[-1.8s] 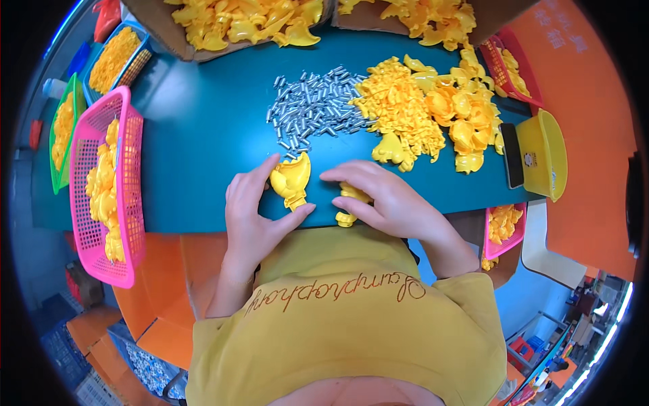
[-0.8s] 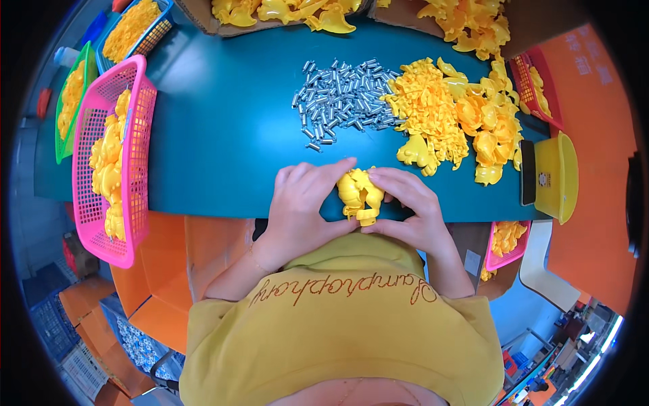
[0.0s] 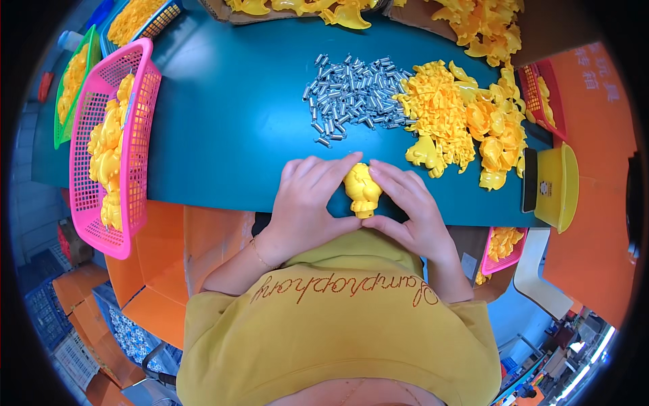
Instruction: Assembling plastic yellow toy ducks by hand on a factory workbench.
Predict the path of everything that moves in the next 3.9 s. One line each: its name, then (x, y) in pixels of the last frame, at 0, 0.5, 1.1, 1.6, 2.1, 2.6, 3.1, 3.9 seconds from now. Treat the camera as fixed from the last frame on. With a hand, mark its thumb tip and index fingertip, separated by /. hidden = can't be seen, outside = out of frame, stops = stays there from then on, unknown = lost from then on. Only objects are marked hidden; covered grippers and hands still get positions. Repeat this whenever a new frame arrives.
right hand: (364, 228)/(367, 170) (369, 222)/(372, 171) (370, 223)/(369, 170) (376, 220)/(372, 169) (379, 223)/(376, 168) (375, 224)/(371, 172) stops

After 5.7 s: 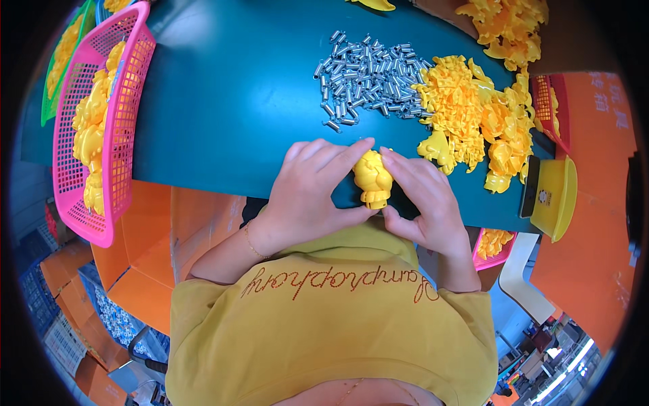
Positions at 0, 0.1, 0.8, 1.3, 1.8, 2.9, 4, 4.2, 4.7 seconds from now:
yellow duck body: (372, 178) (375, 178) (376, 177) (380, 192) (359, 188) (68, 141) hidden hidden hidden
yellow duck body shell: hidden hidden hidden hidden hidden hidden outside outside (356, 190)
small metal pin: hidden hidden hidden hidden hidden hidden (373, 146) (386, 151) (368, 178)
left hand: (365, 204)/(376, 143) (366, 205)/(375, 143) (373, 208)/(372, 146) (370, 224)/(376, 169) (356, 203)/(368, 168) (63, 152)/(52, 147) outside outside (349, 182)/(359, 150)
right hand: (385, 209)/(382, 159) (387, 208)/(384, 160) (363, 202)/(390, 147) (376, 223)/(393, 167) (362, 208)/(370, 169) (429, 164)/(437, 150) (375, 155)/(379, 147) (388, 160)/(391, 154) (375, 182)/(374, 171)

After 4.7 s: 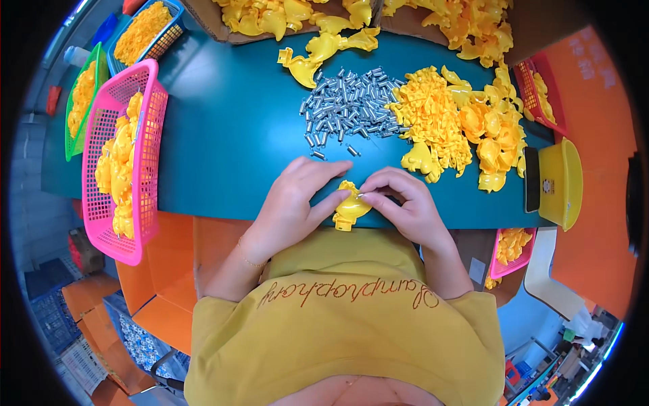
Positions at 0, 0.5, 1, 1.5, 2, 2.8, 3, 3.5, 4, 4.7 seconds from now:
small metal pin: (360, 195) (356, 188) (360, 187) (361, 188) (361, 188) (346, 183) (353, 177) (346, 177) (348, 174) (348, 172)
small yellow plastic insert: hidden hidden hidden hidden hidden hidden hidden (441, 158) (373, 184) (363, 185)
left hand: (343, 201)/(347, 171) (347, 239)/(350, 180) (347, 239)/(351, 180) (346, 242)/(351, 169) (346, 243)/(349, 167) (345, 239)/(351, 178) (344, 238)/(355, 185) (347, 236)/(349, 187) (350, 233)/(351, 181) (353, 235)/(353, 180)

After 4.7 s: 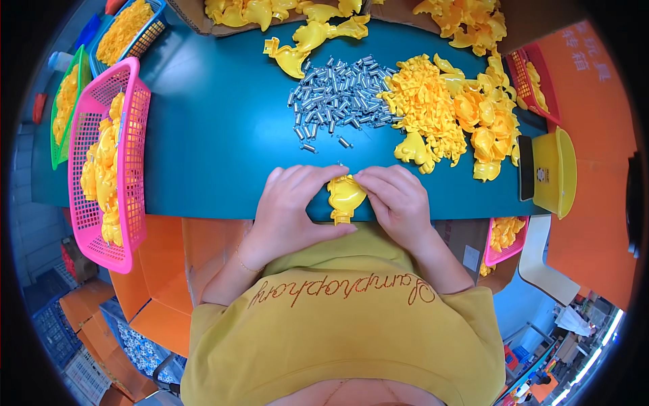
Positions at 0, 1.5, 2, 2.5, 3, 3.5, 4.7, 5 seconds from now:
yellow duck front shell: (412, 148) (412, 148) (412, 148) (412, 148) (412, 148) (412, 148) (380, 194) (357, 191)
yellow duck side shell: hidden (468, 107) (368, 183) (346, 188) (344, 185) (341, 189) stops
left hand: (346, 229)/(345, 173) (348, 223)/(343, 168) (351, 221)/(343, 166) (358, 213)/(344, 164) (354, 212)/(344, 165) (349, 221)/(344, 165) (345, 219)/(342, 161) (344, 216)/(343, 160)
right hand: (364, 189)/(358, 178) (467, 124)/(471, 119) (371, 200)/(370, 177) (353, 204)/(352, 186) (348, 200)/(352, 176) (419, 177)/(427, 162) (377, 221)/(382, 174) (361, 221)/(355, 176)

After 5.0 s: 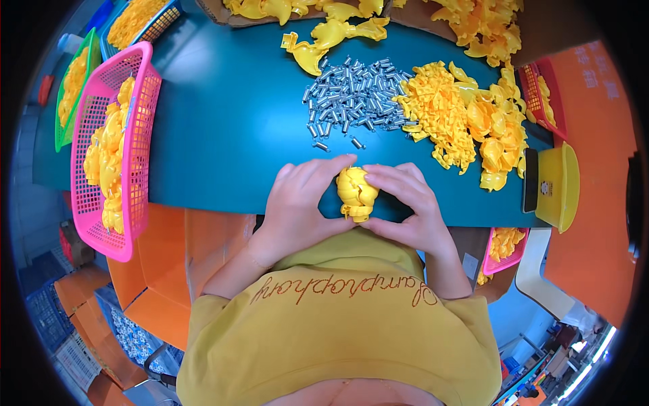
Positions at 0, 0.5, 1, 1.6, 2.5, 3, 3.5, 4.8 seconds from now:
yellow duck body shell: (354, 192) (353, 189) (360, 190) (364, 196) (356, 198) (91, 170) hidden hidden
small metal pin: hidden hidden hidden (335, 203) (381, 198) hidden hidden hidden
yellow duck body shell: (305, 56) (305, 56) (305, 56) (305, 56) (305, 56) (305, 56) (305, 58) (371, 195)
small metal pin: hidden hidden hidden hidden hidden (377, 159) (366, 152) (379, 178)
left hand: (350, 217)/(354, 160) (350, 216)/(354, 159) (355, 207)/(346, 165) (360, 226)/(360, 173) (351, 209)/(345, 191) (90, 175)/(82, 164) (280, 69)/(296, 56) (352, 219)/(373, 210)
right hand: (367, 223)/(365, 177) (367, 215)/(358, 168) (364, 218)/(371, 169) (374, 215)/(377, 175) (363, 207)/(361, 184) (381, 168)/(382, 154) (371, 160)/(376, 154) (380, 167)/(375, 175)

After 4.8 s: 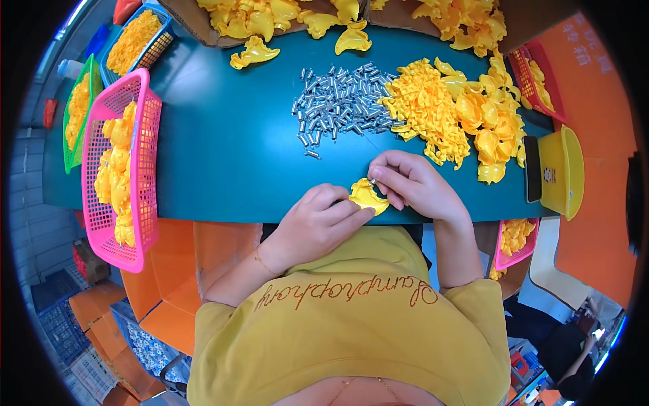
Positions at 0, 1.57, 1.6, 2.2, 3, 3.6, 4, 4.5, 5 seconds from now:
yellow duck body shell: (367, 198) (369, 199) (368, 200) (366, 200) (364, 197) (362, 188) stops
small metal pin: (373, 181) (364, 169) (364, 168) (359, 168) (356, 165) (353, 160) stops
small yellow plastic insert: hidden (429, 147) (427, 146) (375, 180) (374, 178) hidden hidden hidden hidden
yellow duck side shell: hidden hidden hidden hidden hidden (454, 88) (394, 173) (396, 176) (404, 164)
left hand: (351, 223)/(370, 213) (356, 229)/(366, 174) (356, 229)/(367, 174) (360, 229)/(364, 179) (360, 225)/(360, 175) (361, 216)/(359, 166) stops
right hand: (372, 170)/(369, 178) (426, 165)/(421, 153) (436, 163)/(429, 150) (382, 184)/(382, 175) (398, 195)/(381, 172) (456, 97)/(463, 89) (396, 186)/(397, 174) (395, 191)/(395, 183) (420, 163)/(404, 161)

